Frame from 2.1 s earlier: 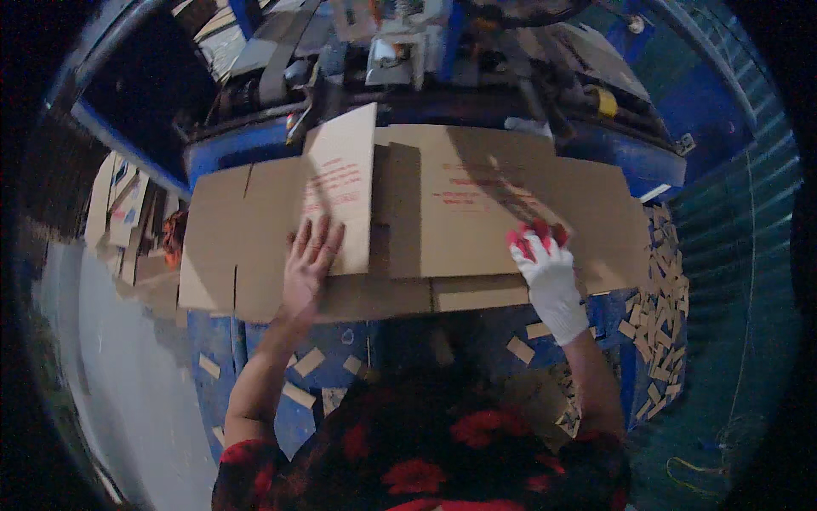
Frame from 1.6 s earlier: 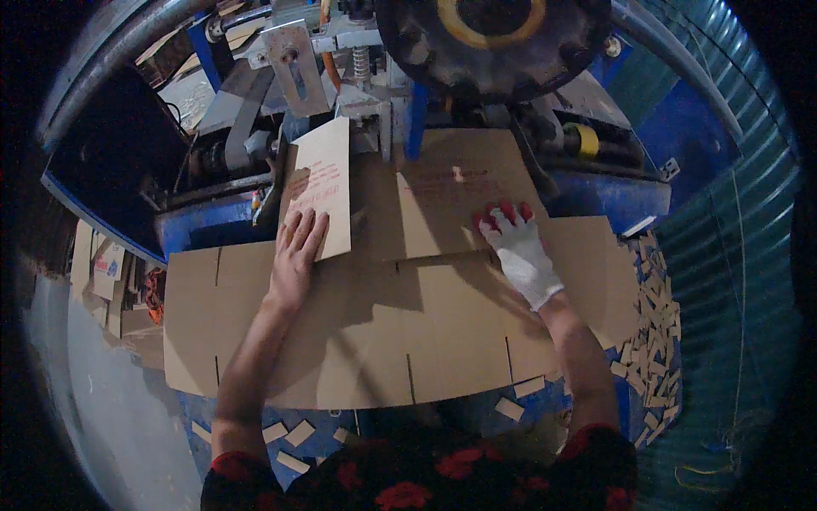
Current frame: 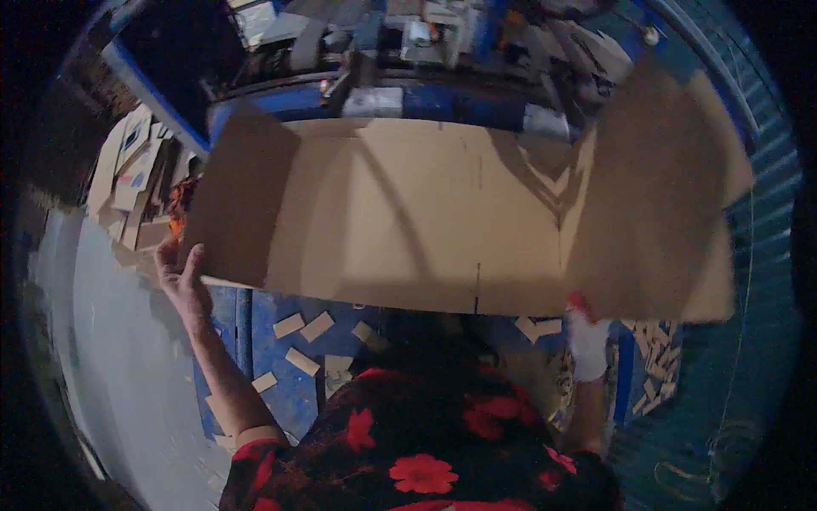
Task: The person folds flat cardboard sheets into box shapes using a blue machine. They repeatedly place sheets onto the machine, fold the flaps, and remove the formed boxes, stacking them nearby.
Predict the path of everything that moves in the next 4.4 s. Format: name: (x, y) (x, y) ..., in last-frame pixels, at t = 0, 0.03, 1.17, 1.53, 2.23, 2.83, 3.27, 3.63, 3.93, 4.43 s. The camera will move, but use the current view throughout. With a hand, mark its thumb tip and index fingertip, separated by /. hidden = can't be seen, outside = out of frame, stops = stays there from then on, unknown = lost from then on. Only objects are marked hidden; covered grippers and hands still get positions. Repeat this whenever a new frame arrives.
brown cardboard box blank with red print: (440, 217) (435, 217) (462, 129) (463, 82) (456, 76) (459, 76) hidden hidden hidden hidden
left hand: (205, 248)/(184, 234) (209, 252)/(188, 232) (357, 170)/(371, 134) (372, 92)/(381, 64) (233, 256)/(204, 247) (376, 90)/(376, 79) (370, 117)/(374, 91) (236, 270)/(204, 259) (235, 281)/(211, 275) (314, 288)/(312, 246)
right hand: (588, 302)/(606, 280) (568, 303)/(587, 276) (539, 172)/(525, 152) (533, 111)/(518, 85) (596, 280)/(615, 253) (523, 127)/(526, 108) (542, 113)/(548, 89) (622, 299)/(658, 296) (628, 326)/(636, 318) (527, 309)/(517, 282)

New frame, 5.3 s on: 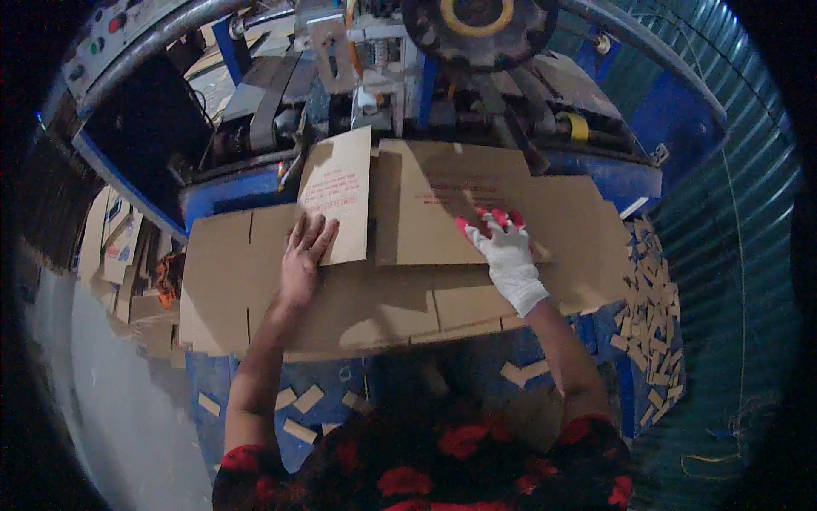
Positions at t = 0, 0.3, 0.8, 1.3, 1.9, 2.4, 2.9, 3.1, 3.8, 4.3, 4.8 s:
brown cardboard box blank with red print: (415, 204) (415, 169) hidden hidden hidden hidden hidden hidden hidden hidden hidden
brown cardboard box blank with red print: (402, 287) (402, 287) (406, 279) (430, 299) (391, 304) (420, 222) (409, 145) hidden hidden hidden hidden
brown cardboard box blank with red print: hidden hidden hidden hidden hidden (402, 299) (402, 299) (402, 299) (406, 272) (406, 260) (427, 270)
left hand: (319, 254)/(333, 221) (324, 203)/(336, 171) (246, 262)/(238, 241) (212, 352)/(202, 348) (216, 353)/(216, 347) (321, 271)/(329, 237) (333, 159)/(335, 130) (313, 195)/(307, 167) (200, 319)/(175, 320) (170, 308)/(172, 301) (315, 331)/(318, 296)
right hand: (495, 249)/(469, 228) (483, 185)/(461, 166) (523, 231)/(533, 201) (612, 358)/(626, 358) (473, 390)/(451, 365) (513, 269)/(487, 252) (484, 155)/(467, 134) (506, 170)/(508, 138) (607, 323)/(623, 318) (535, 317)/(558, 297) (530, 333)/(506, 311)

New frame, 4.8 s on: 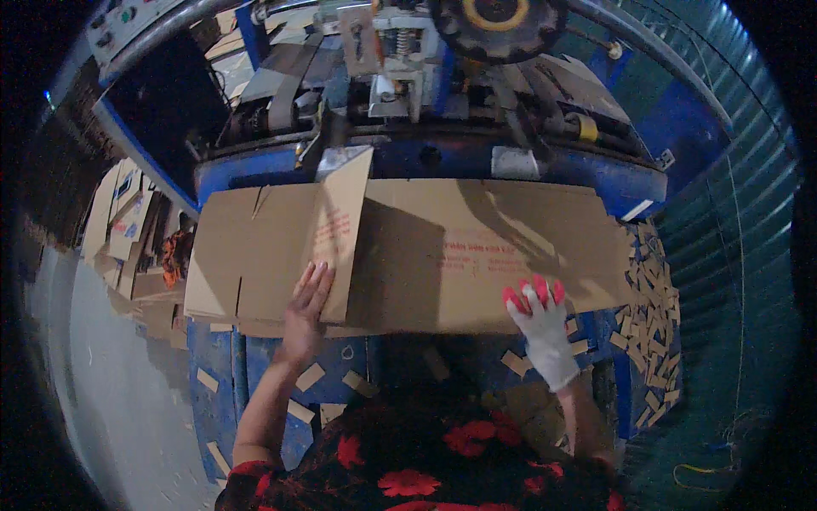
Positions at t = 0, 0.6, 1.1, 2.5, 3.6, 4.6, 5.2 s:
brown cardboard box blank with red print: (434, 258) (423, 153) hidden hidden hidden hidden hidden
brown cardboard box blank with red print: hidden (414, 260) (412, 260) (429, 224) hidden hidden hidden
brown cardboard box blank with red print: hidden hidden hidden (396, 293) (396, 293) (428, 251) (440, 243)
left hand: (325, 304)/(331, 269) (346, 157)/(357, 133) (246, 241)/(232, 230) (318, 259)/(324, 227) (253, 241)/(228, 228) (185, 282)/(176, 273) (330, 286)/(341, 259)
right hand: (533, 319)/(511, 295) (510, 166)/(491, 148) (564, 234)/(594, 210) (520, 287)/(505, 266) (561, 247)/(570, 212) (574, 299)/(592, 283) (531, 303)/(514, 278)

